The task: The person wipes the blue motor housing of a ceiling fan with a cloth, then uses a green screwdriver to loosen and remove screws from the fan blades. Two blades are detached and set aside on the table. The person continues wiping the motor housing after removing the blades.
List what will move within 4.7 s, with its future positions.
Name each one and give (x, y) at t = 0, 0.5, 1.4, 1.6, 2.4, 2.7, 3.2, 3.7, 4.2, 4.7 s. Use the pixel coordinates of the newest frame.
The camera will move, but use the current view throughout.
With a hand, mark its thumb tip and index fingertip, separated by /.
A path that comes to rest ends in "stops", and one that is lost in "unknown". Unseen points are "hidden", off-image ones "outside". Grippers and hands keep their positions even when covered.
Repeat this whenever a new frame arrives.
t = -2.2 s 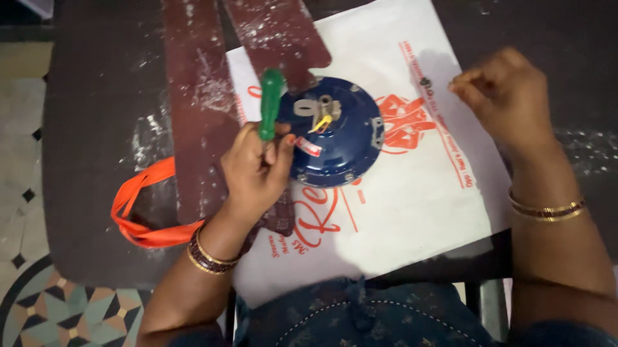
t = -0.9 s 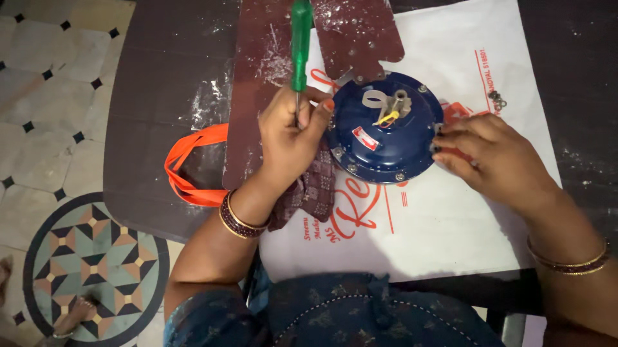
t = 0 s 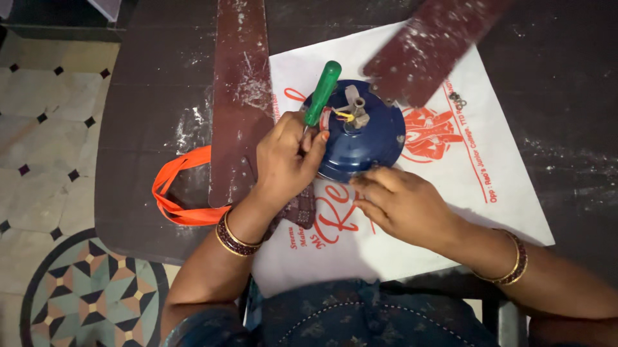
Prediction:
green screwdriver: (313, 116) (318, 117) (404, 152) (415, 129) (455, 90) (439, 98) (435, 100) (435, 102) (437, 101) (432, 100)
dusty brown fan blade: (454, 27) (547, 138) (523, 195) stops
left hand: (325, 133)/(305, 138) (326, 137)/(307, 137) (396, 171)/(372, 172) (398, 149)/(379, 156) (372, 152)/(362, 100) (372, 150)/(359, 98) stops
right hand: (358, 209)/(356, 188) (375, 196)/(370, 181) (426, 132)/(420, 71) (441, 112)/(449, 83) (458, 73)/(482, 61) (434, 83)/(458, 71) (434, 88)/(449, 70) (436, 91)/(448, 73) (440, 92)/(447, 68) (433, 85)/(440, 68)

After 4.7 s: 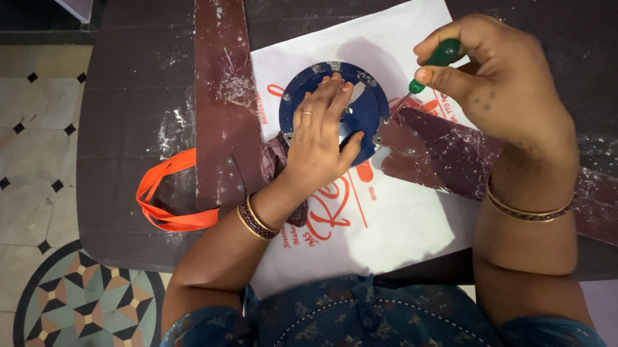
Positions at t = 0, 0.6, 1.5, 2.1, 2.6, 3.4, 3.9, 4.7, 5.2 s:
blue fan motor housing: (334, 115) (331, 114) (332, 115) (332, 118) (331, 117) (325, 125) (329, 121) stops
green screwdriver: (418, 85) (415, 91) (419, 90) (427, 81) (413, 91) (405, 89) (396, 91) (402, 86) (404, 87)
left hand: (359, 135)/(345, 84) (357, 135)/(344, 86) (356, 134)/(343, 87) (354, 136)/(341, 86) (353, 133)/(338, 83) (399, 95)/(401, 88) (400, 106)/(394, 91) (397, 103)/(396, 84) (399, 100)/(399, 80)
right hand: (418, 69)/(424, 53) (454, 28)/(444, 73) (461, 11)/(446, 79) (446, 15)/(461, 40) (410, 72)/(434, 25) (396, 80)/(415, 56) (403, 82)/(409, 52) (410, 78)/(408, 49) (412, 73)/(417, 37)

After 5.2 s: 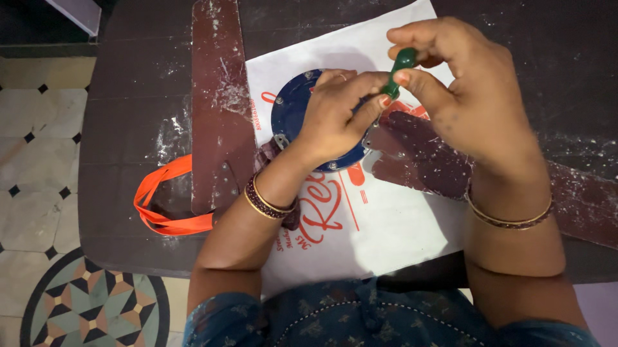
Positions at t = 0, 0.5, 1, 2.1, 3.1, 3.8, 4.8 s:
green screwdriver: (392, 89) (393, 87) (392, 91) (392, 94) (398, 91) (399, 93) (364, 53)
left hand: (389, 102)/(388, 83) (390, 104)/(387, 76) (392, 109)/(384, 77) (386, 107)/(385, 96) (389, 107)/(387, 86) (395, 109)/(382, 105) (367, 68)/(354, 78)
right hand: (399, 76)/(402, 41) (403, 73)/(400, 50) (394, 74)/(399, 50) (392, 81)/(404, 49) (400, 72)/(397, 35) (395, 76)/(395, 45) (374, 122)/(376, 120)

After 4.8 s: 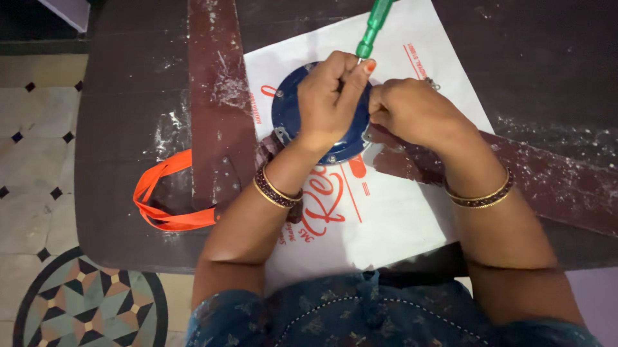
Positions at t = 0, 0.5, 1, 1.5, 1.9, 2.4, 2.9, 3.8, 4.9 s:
green screwdriver: (365, 48) (368, 51) (366, 52) (381, 85) (364, 171) (366, 165) (368, 167) (350, 151) (200, 164)
dusty brown fan blade: (523, 177) (523, 177) (523, 177) (498, 168) (525, 166) (582, 160) (579, 163) (577, 163) (315, 39)
small metal screw: (371, 117) (440, 71) (412, 84) stops
left hand: (368, 63)/(355, 73) (375, 67)/(357, 77) (373, 65)/(356, 76) (372, 105)/(365, 106) (380, 172)/(367, 173) (373, 168)/(372, 172) (372, 173)/(375, 162) (366, 160)/(371, 156) (219, 166)/(234, 159)
right hand: (375, 117)/(376, 116) (446, 74)/(436, 64) (444, 61)/(443, 54) (423, 115)/(417, 108) (432, 110)/(428, 109) (427, 144)/(436, 105) (424, 202)/(408, 119) (448, 208)/(404, 135) (422, 150)/(431, 119)

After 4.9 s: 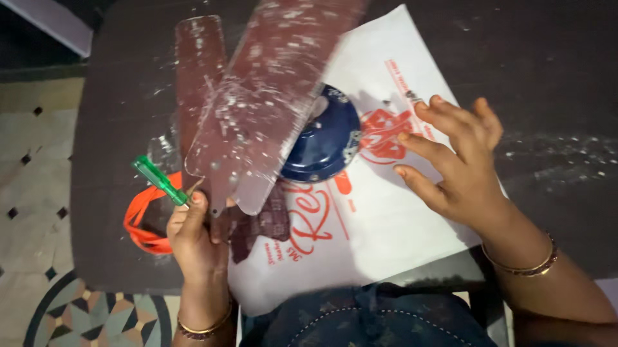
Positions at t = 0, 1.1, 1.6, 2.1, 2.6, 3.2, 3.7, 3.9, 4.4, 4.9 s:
blue fan motor housing: (309, 132) (297, 135) (304, 138) (307, 139) (319, 134) (332, 144) (328, 152) (327, 151) (288, 138) (288, 138)
green screwdriver: (176, 195) (281, 118) (302, 120) (300, 127) (301, 133) (324, 129) (332, 131) (330, 136) (346, 225) (319, 191)
dusty brown fan blade: (285, 63) (180, 88) stops
left hand: (195, 195)/(211, 186) (296, 116)/(281, 103) (317, 114)/(312, 103) (321, 121)/(318, 101) (321, 123)/(321, 104) (339, 125)/(338, 106) (351, 129)/(353, 106) (346, 136)/(344, 97) (351, 237)/(342, 217) (323, 201)/(319, 191)
right hand: (397, 172)/(402, 142) (445, 120)/(453, 89) (446, 122)/(451, 85) (443, 107)/(456, 78) (423, 84)/(443, 78) (443, 92)/(455, 91) (461, 98)/(476, 95) (457, 100)/(480, 100) (465, 129)/(478, 84) (375, 129)/(384, 128)

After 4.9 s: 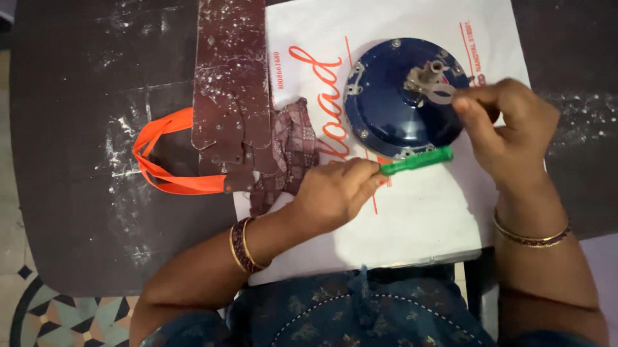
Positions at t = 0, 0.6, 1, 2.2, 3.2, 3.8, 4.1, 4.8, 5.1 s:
blue fan motor housing: (407, 98) (407, 98) (407, 98) (420, 111) (420, 88) (430, 98) (435, 91) (415, 98) (408, 92)
green screwdriver: (389, 169) (282, 83) (302, 99) (292, 118) stops
maroon checked cloth: (286, 154) (297, 182) (293, 176) (465, 101) (433, 53) (437, 137) (446, 94) (461, 84) (423, 174)
left hand: (381, 181)/(375, 171) (292, 123)/(285, 99) (295, 124)/(299, 104) (403, 160)/(373, 82) (404, 171)/(387, 134) (393, 140)/(367, 88) (392, 144)/(370, 122) (379, 130)/(356, 84) (383, 134)/(358, 91)
right hand: (451, 104)/(457, 103) (359, 201)/(343, 188) (311, 178)/(304, 155) (496, 88)/(474, 71) (449, 109)/(427, 66) (450, 149)/(442, 141) (445, 135)/(436, 112) (457, 107)/(454, 93) (427, 165)/(430, 153)

